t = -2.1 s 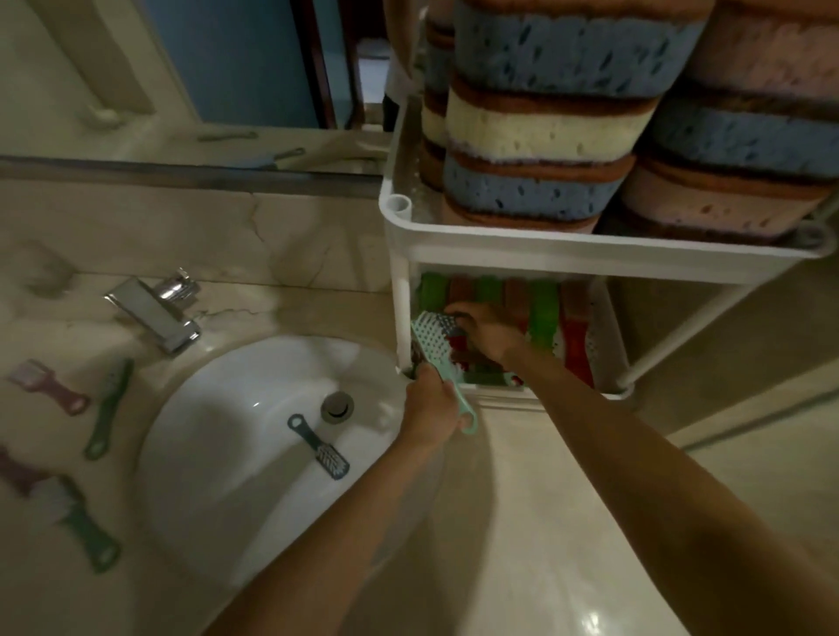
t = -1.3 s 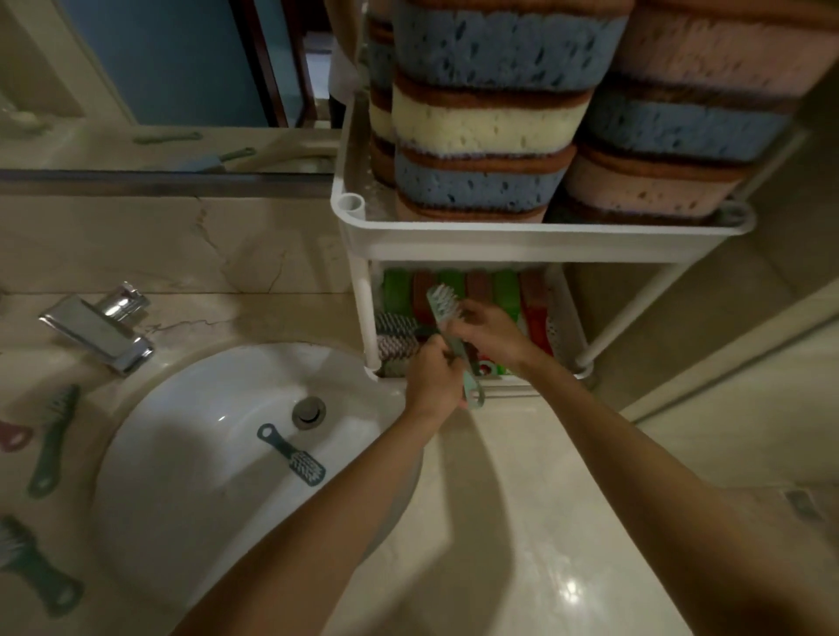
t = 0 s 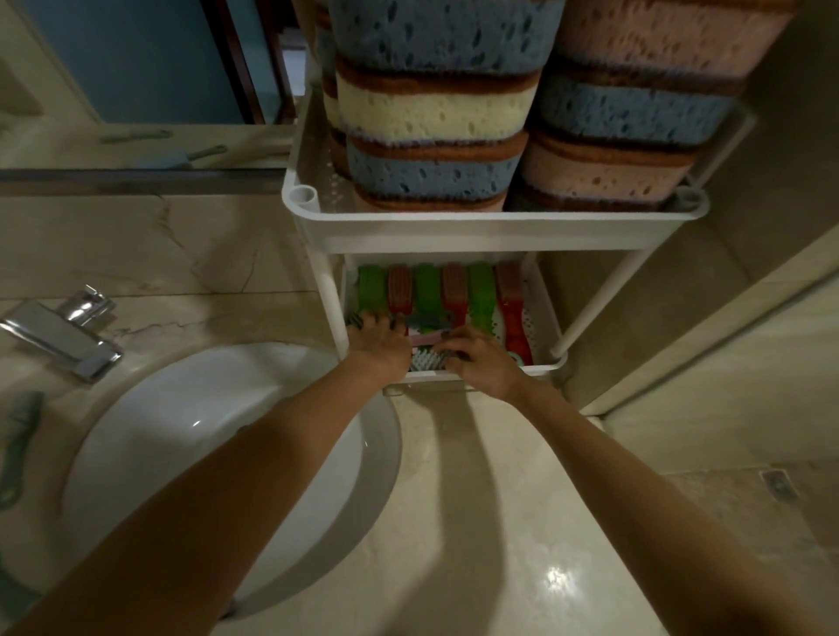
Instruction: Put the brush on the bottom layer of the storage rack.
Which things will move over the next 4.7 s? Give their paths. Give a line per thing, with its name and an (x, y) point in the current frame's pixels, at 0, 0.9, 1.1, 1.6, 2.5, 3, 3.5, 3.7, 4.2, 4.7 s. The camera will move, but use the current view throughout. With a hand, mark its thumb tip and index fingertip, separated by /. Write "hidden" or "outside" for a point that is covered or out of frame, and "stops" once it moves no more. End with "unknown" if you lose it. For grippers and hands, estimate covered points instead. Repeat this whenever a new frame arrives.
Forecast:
pink scrub brush: outside outside outside outside outside outside (309, 419) (391, 372) (372, 332) (388, 317)
dark green scrub brush: (13, 593) (13, 593) (13, 593) (13, 593) (16, 556) (119, 482) (404, 400) (462, 352) (448, 326) (442, 338)
left hand: (399, 345)/(396, 311) (351, 373)/(369, 362) (264, 446)/(286, 430) outside outside outside (276, 437)/(281, 441) (367, 393)/(377, 400) (368, 334)/(386, 354) (388, 324)/(401, 340)
right hand: (444, 359)/(432, 349) (437, 376)/(431, 349) (377, 420)/(365, 399) (20, 625)/(40, 607) (9, 568)/(38, 531) (120, 498)/(137, 482) (406, 431)/(418, 409) (480, 377)/(484, 350) (470, 322)/(454, 314) (452, 331)/(438, 326)

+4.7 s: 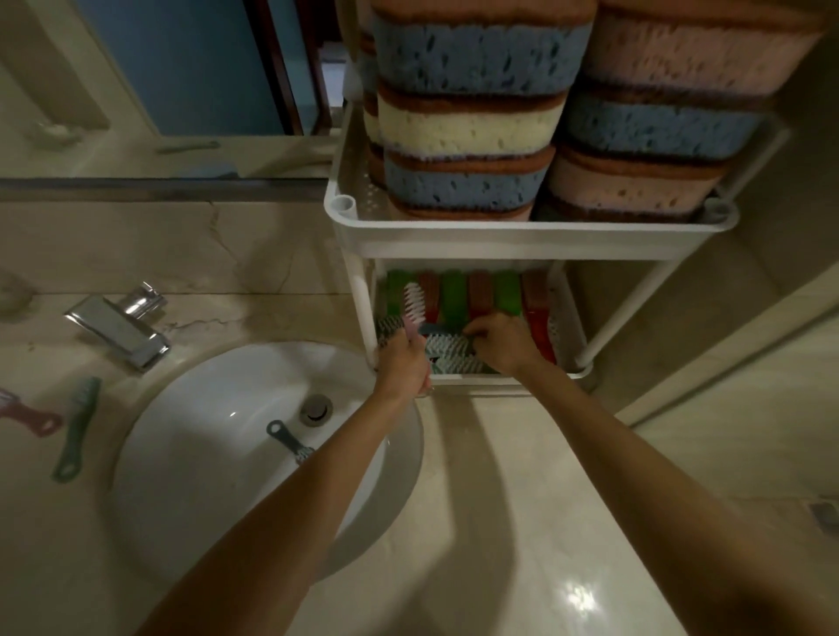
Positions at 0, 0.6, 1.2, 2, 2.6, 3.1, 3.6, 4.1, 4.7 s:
pink scrub brush: (414, 321) (485, 296) (457, 325) stops
dark teal scrub brush: (294, 445) (294, 445) (294, 445) (294, 445) (280, 442) (160, 418) (209, 421) (306, 443) (471, 398)
green scrub brush: (77, 429) (77, 429) (77, 429) (77, 429) (77, 429) (73, 417) (81, 430) (252, 442) (385, 414)
left hand: (415, 327)/(427, 343) (424, 336)/(427, 341) (405, 360)/(411, 336) (234, 480)/(246, 469) (200, 461)/(214, 454) (76, 442)/(51, 424) (68, 458)/(85, 460) (273, 461)/(257, 476) (383, 433)/(383, 455)
right hand: (477, 337)/(463, 331) (481, 308)/(481, 284) (470, 326)/(442, 307) (307, 481)/(317, 465) (288, 459)/(300, 449) (167, 438)/(178, 430) (218, 437)/(223, 427) (339, 446)/(337, 411) (473, 373)/(490, 349)

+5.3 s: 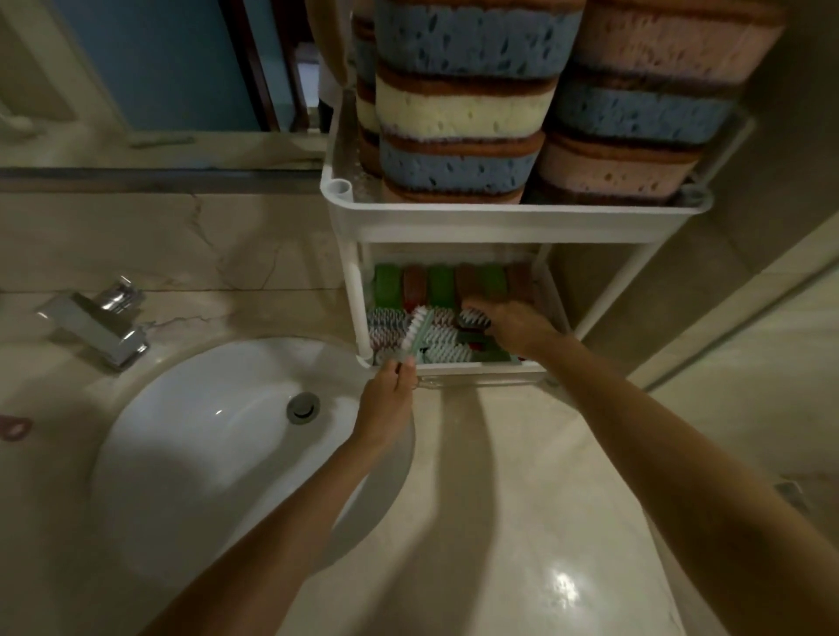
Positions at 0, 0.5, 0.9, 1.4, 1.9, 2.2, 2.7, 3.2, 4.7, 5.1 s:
green scrub brush: (410, 344) (425, 341) (461, 319) (493, 288) (493, 307) (486, 304) (482, 308) stops
dusty pink scrub brush: (10, 428) (10, 428) (10, 428) (10, 428) (10, 428) (10, 428) (10, 428) (10, 428) outside (128, 390)
left hand: (408, 355)/(413, 383) (423, 348)/(423, 360) (455, 343)/(453, 335) (455, 329)/(460, 320) (438, 348)/(446, 315) (437, 349)/(448, 316) (434, 343)/(443, 313) (175, 464)/(194, 455) outside outside
right hand: (487, 324)/(462, 294) (484, 330)/(466, 310) (460, 293)/(470, 291) (466, 269)/(475, 259) (485, 314)/(472, 293) (471, 301)/(466, 303) (488, 309)/(471, 301) (238, 452)/(225, 448) outside (107, 402)/(129, 396)

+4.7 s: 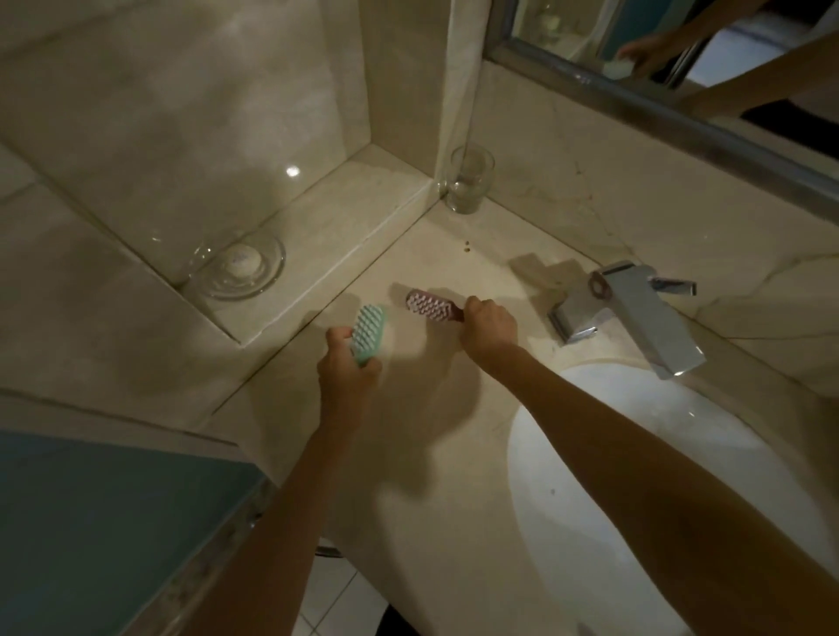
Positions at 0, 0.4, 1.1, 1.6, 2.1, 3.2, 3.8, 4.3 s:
dusty pink scrub brush: (446, 309) (626, 401) outside outside outside outside stops
light green scrub brush: (363, 348) (579, 408) outside outside outside outside outside outside
left hand: (368, 359)/(355, 334) (543, 392)/(535, 379) outside outside outside outside outside outside
right hand: (471, 317)/(473, 308) (643, 423)/(653, 424) outside outside outside outside outside outside

